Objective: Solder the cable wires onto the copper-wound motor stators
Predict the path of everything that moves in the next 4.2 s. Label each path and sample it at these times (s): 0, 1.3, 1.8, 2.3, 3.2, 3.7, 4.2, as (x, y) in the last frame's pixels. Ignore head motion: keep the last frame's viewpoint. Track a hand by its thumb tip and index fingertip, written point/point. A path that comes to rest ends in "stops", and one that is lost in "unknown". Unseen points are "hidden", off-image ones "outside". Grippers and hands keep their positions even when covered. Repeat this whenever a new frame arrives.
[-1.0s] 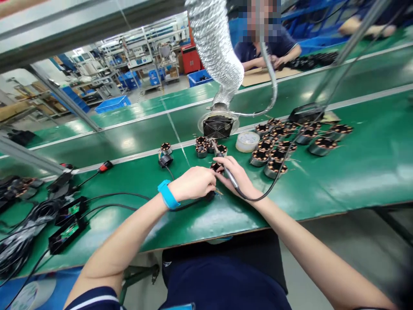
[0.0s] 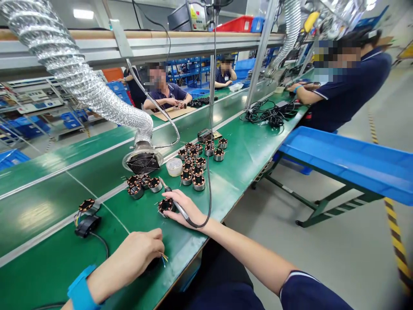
grey soldering iron: (180, 209) (151, 223) (140, 229) (146, 224) (163, 206) (162, 209) (161, 209)
black round housing with cable wires: (151, 261) (132, 259) (135, 259) (131, 261) (126, 248) (128, 248) (129, 246)
copper-wound motor stator: (166, 206) (134, 226) (133, 231) (133, 226) (139, 225) stops
left hand: (162, 248)/(160, 261) (128, 237)/(133, 239) (131, 241)/(134, 242) (130, 241)/(133, 243) (124, 229)/(126, 233) (125, 228)/(128, 232) (126, 226)/(129, 231)
right hand: (165, 214)/(162, 195) (128, 234)/(131, 214) (122, 235)/(119, 223) (122, 237)/(125, 218) (141, 208)/(142, 214) (141, 213)/(139, 220) (141, 213)/(139, 219)

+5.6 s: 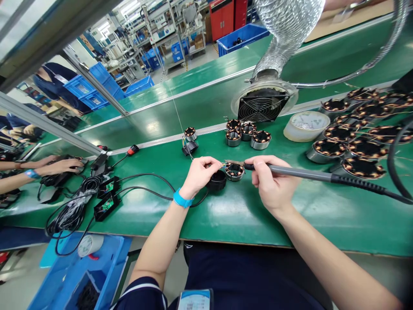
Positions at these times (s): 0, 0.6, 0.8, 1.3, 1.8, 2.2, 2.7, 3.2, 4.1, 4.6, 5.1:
grey soldering iron: (288, 171) (289, 172) (290, 172) (291, 173) (288, 172) (264, 173) (253, 177) (243, 181) (292, 177) (288, 185) (294, 184)
black round housing with cable wires: (216, 180) (216, 180) (216, 180) (216, 180) (216, 180) (217, 181) (223, 185) (215, 185) stops
right hand: (255, 159)/(246, 164) (256, 159)/(247, 164) (258, 159)/(248, 163) (258, 158)/(248, 163) (256, 158)/(246, 164) (237, 158)/(233, 151) unknown

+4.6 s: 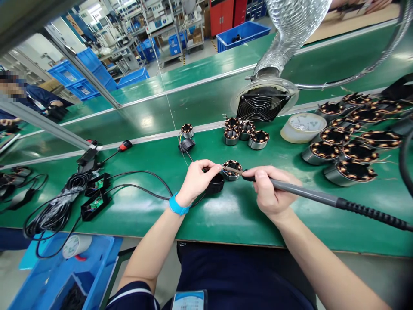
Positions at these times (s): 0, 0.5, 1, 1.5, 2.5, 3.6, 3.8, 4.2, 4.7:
grey soldering iron: (289, 188) (296, 186) (291, 185) (298, 186) (255, 179) (242, 186) (242, 187) (250, 180) (263, 180)
right hand: (257, 169)/(243, 176) (263, 168)/(248, 172) (259, 168)/(244, 173) (266, 167)/(249, 171) (234, 165)/(231, 149) (229, 172)/(219, 162) (229, 172)/(218, 162) (235, 169)/(229, 156) (241, 167)/(244, 156)

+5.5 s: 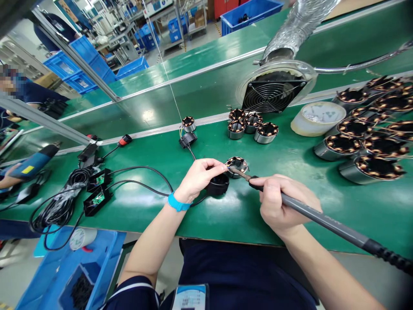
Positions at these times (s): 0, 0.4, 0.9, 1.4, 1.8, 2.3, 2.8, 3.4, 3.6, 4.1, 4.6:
grey soldering iron: (298, 205) (307, 205) (306, 202) (257, 173) (250, 169) (262, 172) stops
black round housing with cable wires: (217, 184) (217, 185) (217, 184) (216, 183) (208, 178) (214, 177) (221, 182) (217, 178) (217, 176) (213, 175) (216, 178)
copper-wound motor stator: (237, 167) (237, 167) (237, 167) (236, 167) (238, 166) (247, 167) stops
left hand: (231, 167)/(227, 171) (231, 167)/(226, 171) (231, 167)/(226, 171) (231, 166)/(225, 169) (225, 167)/(218, 171) (227, 153)/(220, 158) (243, 161)/(236, 168) (234, 157)/(229, 165) (224, 167)/(217, 174) (227, 152)/(221, 158) (247, 154)/(241, 161)
right hand: (266, 179)/(251, 184) (277, 177)/(259, 183) (274, 174)/(258, 174) (240, 172)/(242, 145) (233, 171)/(232, 148) (238, 173)/(244, 148) (240, 171)/(245, 147) stops

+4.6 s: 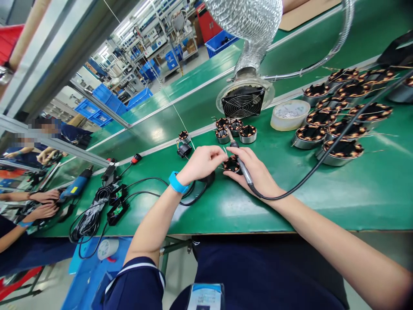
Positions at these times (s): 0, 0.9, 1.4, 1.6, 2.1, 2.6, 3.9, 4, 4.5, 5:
black round housing with cable wires: (206, 178) (203, 178) (202, 181) (203, 182) (201, 182) stops
left hand: (225, 155)/(223, 161) (226, 162)/(218, 166) (222, 165)/(212, 168) (227, 159)/(218, 171) (224, 169)/(216, 170) (220, 171)/(212, 172) (219, 170)/(211, 174) (219, 169)/(211, 174) (217, 171)/(208, 173) (222, 166)/(215, 175)

